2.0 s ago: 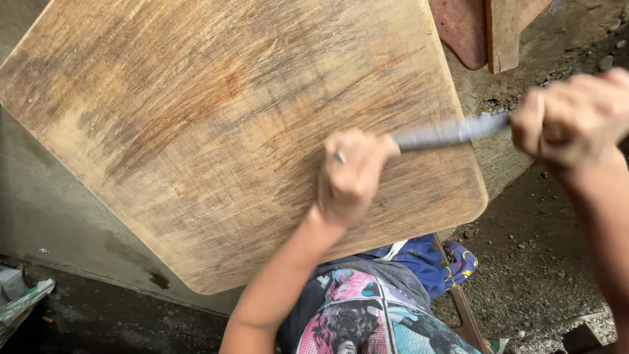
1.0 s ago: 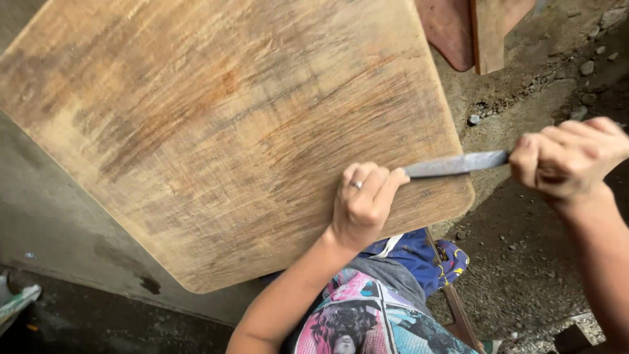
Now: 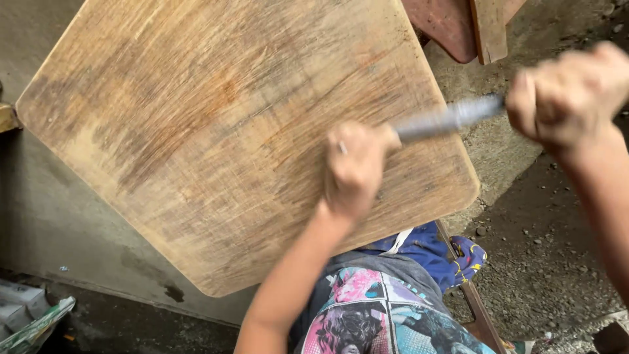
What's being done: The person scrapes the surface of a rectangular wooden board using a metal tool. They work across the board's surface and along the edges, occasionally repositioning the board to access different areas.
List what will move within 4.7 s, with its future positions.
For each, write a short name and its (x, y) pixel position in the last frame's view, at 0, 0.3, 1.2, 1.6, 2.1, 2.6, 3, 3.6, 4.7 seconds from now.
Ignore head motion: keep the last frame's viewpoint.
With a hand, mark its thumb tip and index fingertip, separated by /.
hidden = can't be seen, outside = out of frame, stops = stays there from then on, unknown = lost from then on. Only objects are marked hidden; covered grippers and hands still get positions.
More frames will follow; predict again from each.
steel scraping knife: (468, 113) (459, 113) (440, 121) (422, 58) (440, 99) (474, 181) (466, 126) (434, 138) (447, 122)
left hand: (389, 127)/(391, 138) (383, 122)/(382, 137) (369, 142)/(365, 154) (342, 86)/(334, 102) (353, 116)/(358, 135) (409, 196)/(409, 198) (394, 148)/(390, 162) (357, 160)/(364, 166) (108, 189)/(61, 179)
right hand: (522, 71)/(545, 113) (521, 73)/(537, 106) (491, 76)/(516, 116) (478, 15)/(498, 65) (515, 52)/(525, 81) (530, 148)/(547, 181) (515, 81)/(539, 118) (485, 97)/(512, 131) (460, 141)/(460, 142)

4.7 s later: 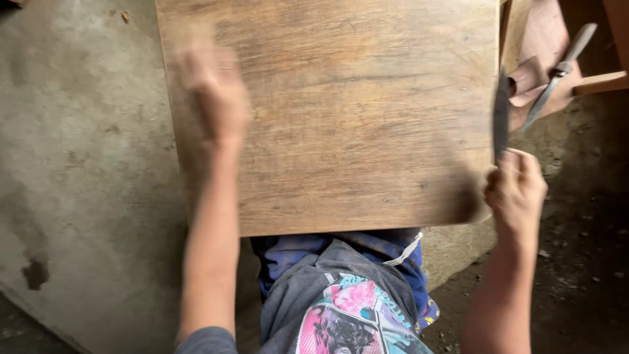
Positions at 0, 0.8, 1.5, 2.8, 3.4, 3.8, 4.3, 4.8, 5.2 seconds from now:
steel scraping knife: (500, 138) (495, 108) (482, 126) (472, 132) (450, 135) (509, 129) (413, 129) (445, 125) (416, 134)
left hand: (215, 61)/(207, 20) (560, 105)/(521, 122) (537, 113)/(512, 132) (527, 118)/(496, 140) (497, 121)/(474, 138) (566, 120)/(534, 137) (452, 108)/(439, 125) (495, 95)/(470, 121) (466, 103)/(445, 125)
right hand: (507, 152)/(501, 157) (499, 144)/(493, 158) (489, 167)/(482, 164) (465, 180)/(463, 183) (455, 176)/(457, 186) (509, 171)/(513, 181) (417, 177)/(431, 136) (443, 175)/(452, 162) (418, 183)/(423, 159)

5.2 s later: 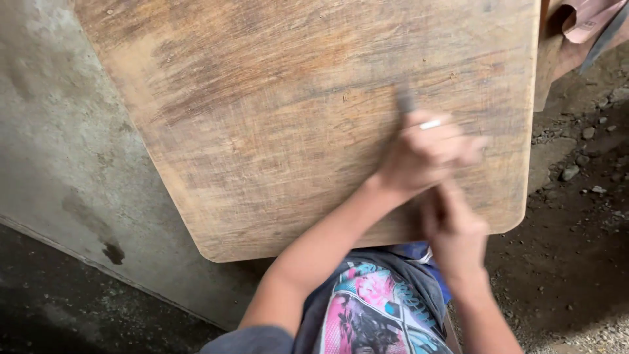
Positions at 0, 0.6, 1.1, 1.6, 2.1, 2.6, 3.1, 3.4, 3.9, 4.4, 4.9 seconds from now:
steel scraping knife: (423, 157) (479, 126) (458, 135) (438, 141) (442, 145) (394, 145) (373, 148) (471, 130) (473, 122) (453, 134) (451, 137)
left hand: (483, 136)/(455, 160) (563, 111)/(519, 126) (540, 128)/(502, 144) (535, 119)/(492, 145) (527, 132)/(497, 145) (457, 111)/(421, 145) (423, 110)/(395, 142) (573, 110)/(520, 135) (539, 111)/(527, 120) (526, 118)/(481, 150) (521, 121)/(487, 141)
right hand: (431, 202)/(435, 178) (481, 165)/(489, 155) (454, 176)/(462, 173) (437, 179)/(447, 171) (434, 184)/(449, 179) (396, 177)/(403, 168) (368, 186)/(375, 165) (440, 175)/(459, 167) (454, 167)/(474, 165) (438, 177)/(451, 178) (438, 181)/(455, 177)

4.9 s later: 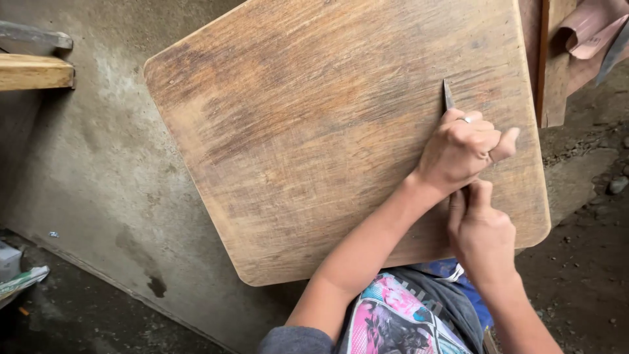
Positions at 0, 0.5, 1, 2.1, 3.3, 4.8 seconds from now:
steel scraping knife: (459, 152) (486, 142) (391, 161) (335, 173) (437, 134) (380, 164)
left hand: (514, 133)/(488, 153) (546, 120)/(531, 138) (434, 140)/(418, 156) (354, 146)/(344, 165) (487, 120)/(468, 137) (411, 141)/(397, 157)
right hand: (455, 194)/(471, 189) (487, 179)/(500, 171) (408, 197)/(416, 186) (353, 208)/(356, 190) (445, 190)/(449, 171) (392, 203)/(398, 187)

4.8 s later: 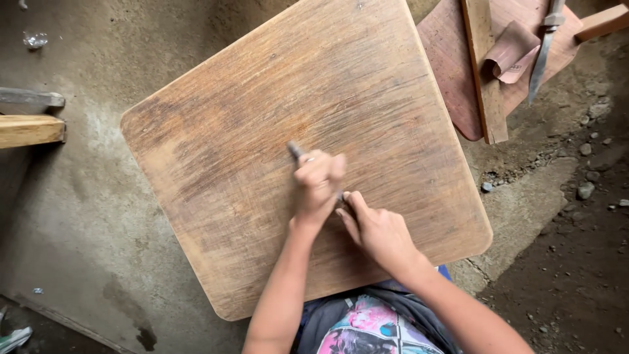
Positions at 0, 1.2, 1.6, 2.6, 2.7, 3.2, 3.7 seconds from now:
steel scraping knife: (326, 184) (430, 103) (438, 89) (422, 92) (436, 129) (430, 61) (452, 155)
left hand: (345, 160)/(337, 175) (389, 98)/(381, 121) (394, 97)/(391, 96) (392, 99)/(375, 111) (405, 135)/(390, 146) (388, 61)/(381, 78) (422, 161)/(404, 176)
right hand: (344, 219)/(349, 204) (463, 71)/(476, 102) (470, 57)/(477, 91) (450, 63)/(466, 84) (464, 101)/(480, 123) (469, 26)/(485, 58) (476, 125)/(490, 149)

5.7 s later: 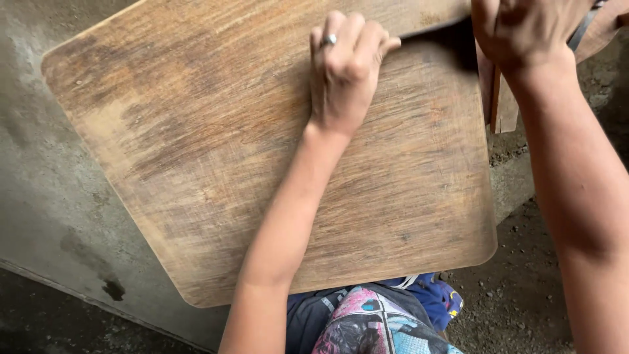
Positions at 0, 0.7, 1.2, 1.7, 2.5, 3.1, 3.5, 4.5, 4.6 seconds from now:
steel scraping knife: (450, 29) (468, 113) (453, 69) (450, 48) (451, 160) (448, 166) (459, 75) (481, 177) (468, 97)
left hand: (399, 35)/(375, 47) (429, 113)/(404, 134) (400, 71)/(385, 89) (398, 62)/(380, 71) (396, 161)/(388, 173) (399, 174)/(389, 186) (406, 75)/(382, 92) (447, 184)/(430, 197) (423, 103)/(411, 121)
right hand: (494, 1)/(513, 37) (517, 70)/(528, 104) (488, 22)/(518, 56) unknown

